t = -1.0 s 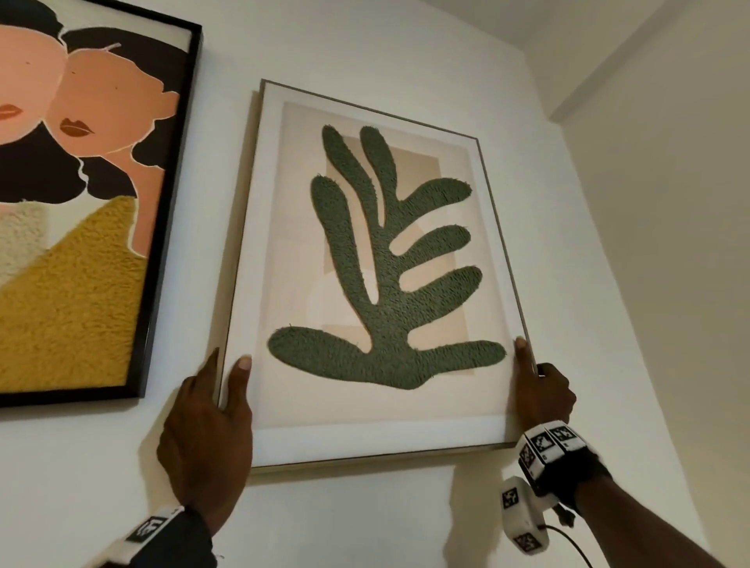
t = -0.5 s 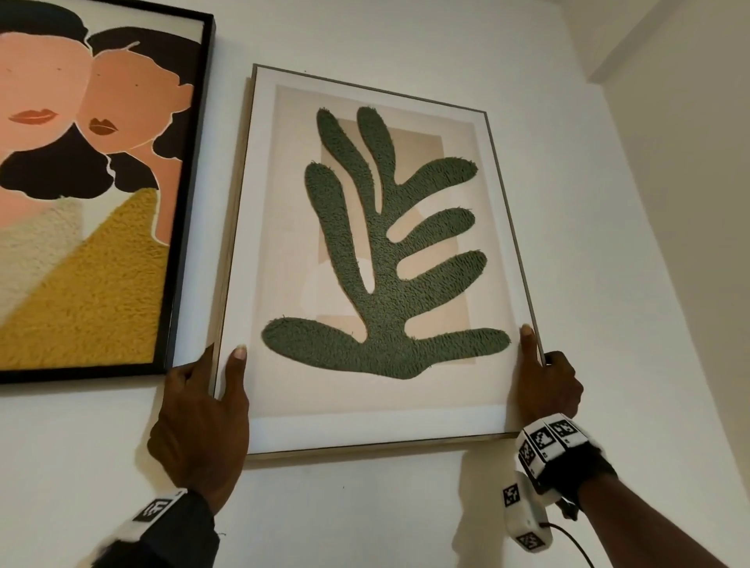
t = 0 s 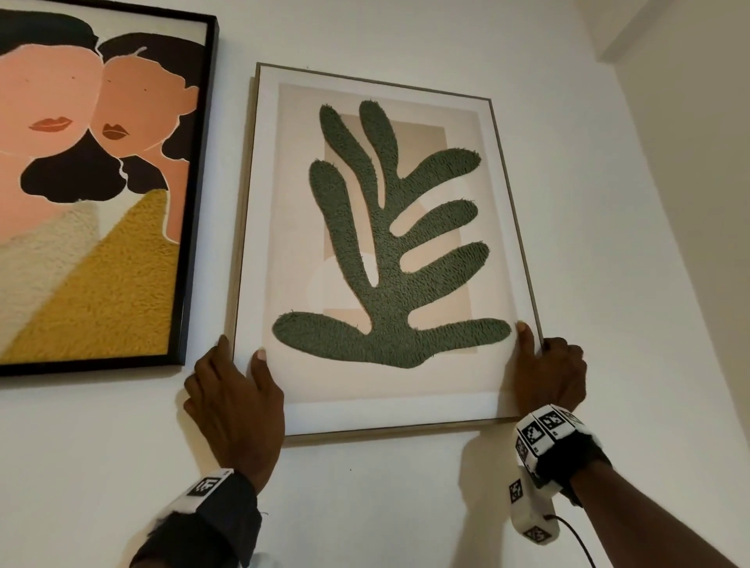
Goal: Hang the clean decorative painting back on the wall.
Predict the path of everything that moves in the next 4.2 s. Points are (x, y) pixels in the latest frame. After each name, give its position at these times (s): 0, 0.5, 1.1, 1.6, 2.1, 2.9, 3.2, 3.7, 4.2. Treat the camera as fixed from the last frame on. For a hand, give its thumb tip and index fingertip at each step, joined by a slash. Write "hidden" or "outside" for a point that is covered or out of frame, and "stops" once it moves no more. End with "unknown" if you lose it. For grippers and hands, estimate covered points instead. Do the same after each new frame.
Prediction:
left hand: (261, 357)/(228, 346) (284, 354)/(225, 348) (283, 349)/(229, 348) (275, 352)/(233, 344) (268, 354)/(227, 344) (283, 356)/(225, 345) (284, 356)/(223, 346) (283, 357)/(223, 349) (263, 389)/(218, 383)
right hand: (526, 323)/(544, 349) (524, 341)/(543, 357) (527, 343)/(549, 355) (518, 345)/(540, 361) (523, 347)/(544, 362) (521, 349)/(540, 362) (522, 349)/(544, 362) (525, 350)/(547, 364) (540, 381)/(559, 391)

